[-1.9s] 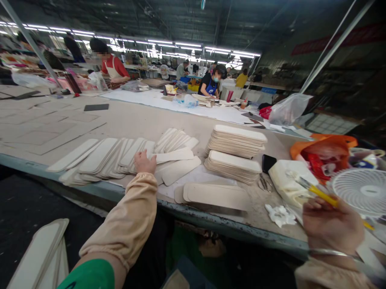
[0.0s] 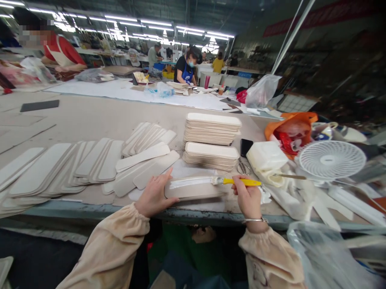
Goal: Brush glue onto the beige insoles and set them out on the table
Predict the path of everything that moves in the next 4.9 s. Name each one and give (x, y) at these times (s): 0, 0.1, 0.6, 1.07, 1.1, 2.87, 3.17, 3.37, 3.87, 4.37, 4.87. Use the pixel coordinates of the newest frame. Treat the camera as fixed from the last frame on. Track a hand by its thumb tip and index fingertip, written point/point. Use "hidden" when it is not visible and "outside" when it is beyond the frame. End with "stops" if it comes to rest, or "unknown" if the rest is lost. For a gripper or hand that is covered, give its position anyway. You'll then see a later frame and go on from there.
yellow-handled glue brush: (235, 181) (240, 182) (208, 185) (201, 188) (203, 188) hidden hidden (249, 175) (252, 175) (259, 173) (243, 175)
cream insole strip: (143, 157) (143, 157) (143, 157) (143, 157) (143, 157) (147, 154) (150, 153) (150, 152) (153, 151) (153, 144) (202, 188)
left hand: (177, 198)/(172, 168) (177, 197)/(172, 168) (174, 200)/(172, 168) (174, 200)/(173, 168) (174, 200)/(173, 168) (137, 165)/(133, 158) (138, 164)/(136, 160) (138, 161)/(136, 160) (142, 160)/(139, 162) (138, 153)/(139, 155) (189, 180)/(187, 186)
right hand: (235, 177)/(234, 179) (240, 177)/(239, 180) (210, 182)/(210, 183) (201, 183)/(201, 186) (203, 182)/(204, 186) unknown

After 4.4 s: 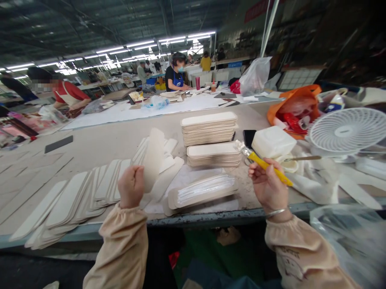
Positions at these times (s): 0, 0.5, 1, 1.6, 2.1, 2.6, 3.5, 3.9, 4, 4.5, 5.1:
yellow-handled glue brush: (263, 164) (247, 169) (241, 173) (243, 173) (242, 177) (247, 175) (246, 176) (246, 175) (247, 174) (248, 176) (251, 173)
cream insole strip: (153, 158) (207, 191) (203, 185) (206, 186) (204, 188) (206, 189) (205, 190) (205, 190) (205, 190) (206, 190) (205, 187)
left hand: (143, 169)/(145, 170) (195, 185)/(195, 191) (168, 181)/(171, 187) (182, 211)/(181, 194) (182, 208)/(181, 203) (183, 211)/(182, 205) (181, 205)/(179, 204) (180, 205)/(179, 204) (180, 205)/(178, 204) (180, 204)/(178, 204) (185, 184)/(184, 176)
right hand: (269, 167)/(264, 162) (230, 182)/(244, 175) (226, 180)/(240, 176) (229, 180)/(242, 176) (230, 183)/(241, 178) (232, 182)/(240, 176) (235, 181)/(241, 175) (233, 180)/(241, 175) (234, 180)/(243, 176) (234, 179)/(244, 176) (235, 175)/(248, 172)

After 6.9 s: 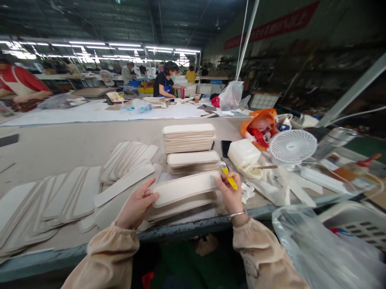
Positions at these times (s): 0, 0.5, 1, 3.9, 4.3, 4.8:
yellow-handled glue brush: (229, 177) (232, 178) (231, 178) (258, 243) (215, 213) (162, 203)
cream insole strip: (186, 187) (186, 186) (188, 186) (193, 158) stops
left hand: (158, 192)/(154, 179) (161, 193)/(156, 179) (161, 193)/(157, 179) outside (151, 231)/(145, 193) (153, 224)/(148, 191)
right hand: (216, 179)/(228, 177) (218, 179)/(230, 177) (218, 180)/(230, 177) (252, 245)/(247, 237) (219, 210)/(212, 208) (160, 199)/(162, 201)

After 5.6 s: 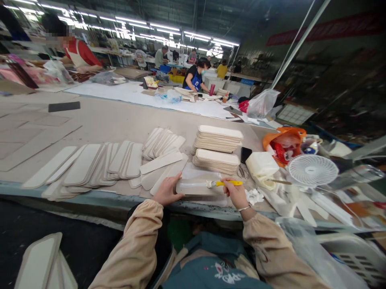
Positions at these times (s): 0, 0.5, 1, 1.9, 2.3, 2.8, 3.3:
yellow-handled glue brush: (224, 183) (238, 186) (196, 188) (236, 188) (216, 190) (208, 185) (227, 183)
right hand: (225, 181)/(222, 183) (236, 183)/(234, 184) (197, 185)/(195, 187) (233, 186)/(230, 186) (216, 189)/(213, 190) (209, 184)/(206, 184) (226, 181)/(224, 182)

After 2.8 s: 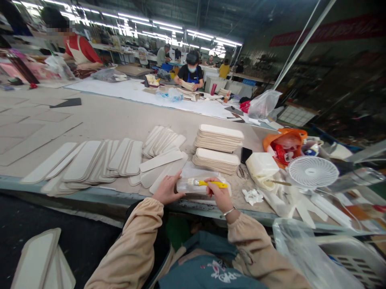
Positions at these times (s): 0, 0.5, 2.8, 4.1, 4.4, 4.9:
yellow-handled glue brush: (207, 184) (227, 182) (294, 208) (246, 191) (232, 179) (229, 177)
cream insole strip: (161, 161) (161, 161) hidden (207, 192) (201, 185) (200, 185)
right hand: (208, 183)/(205, 183) (226, 181)/(223, 181) (307, 206)/(300, 211) (234, 193)/(245, 193) (222, 183)/(231, 181) (220, 181)/(227, 179)

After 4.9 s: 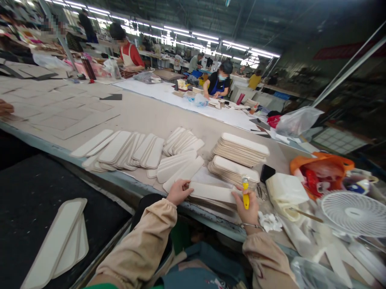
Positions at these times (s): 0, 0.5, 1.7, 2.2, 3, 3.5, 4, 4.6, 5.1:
yellow-handled glue brush: (245, 193) (227, 203) (248, 202) (261, 204) (303, 223) (305, 223) (302, 220) (291, 219) (293, 220)
large beige insole board: (214, 201) (214, 201) (214, 201) (223, 197) (249, 253) (252, 259) (252, 255) (251, 253) (248, 251)
cream insole strip: (213, 193) (210, 192) (216, 194) (222, 193) (243, 246) (246, 251) (246, 248) (246, 246) (244, 245)
left hand: (192, 190)/(191, 183) (193, 188)/(191, 182) (196, 189)/(192, 186) (201, 187)/(195, 184) (228, 269)/(226, 260) (232, 281)/(226, 267) (233, 277)/(226, 265) (229, 273)/(231, 268) (229, 275)/(224, 262)
right hand: (235, 194)/(243, 194) (222, 207)/(223, 209) (239, 203)/(244, 203) (249, 203)/(256, 204) (287, 222)/(294, 221) (289, 221)/(298, 222) (286, 218)/(293, 220) (274, 216)/(287, 217) (273, 220)/(287, 219)

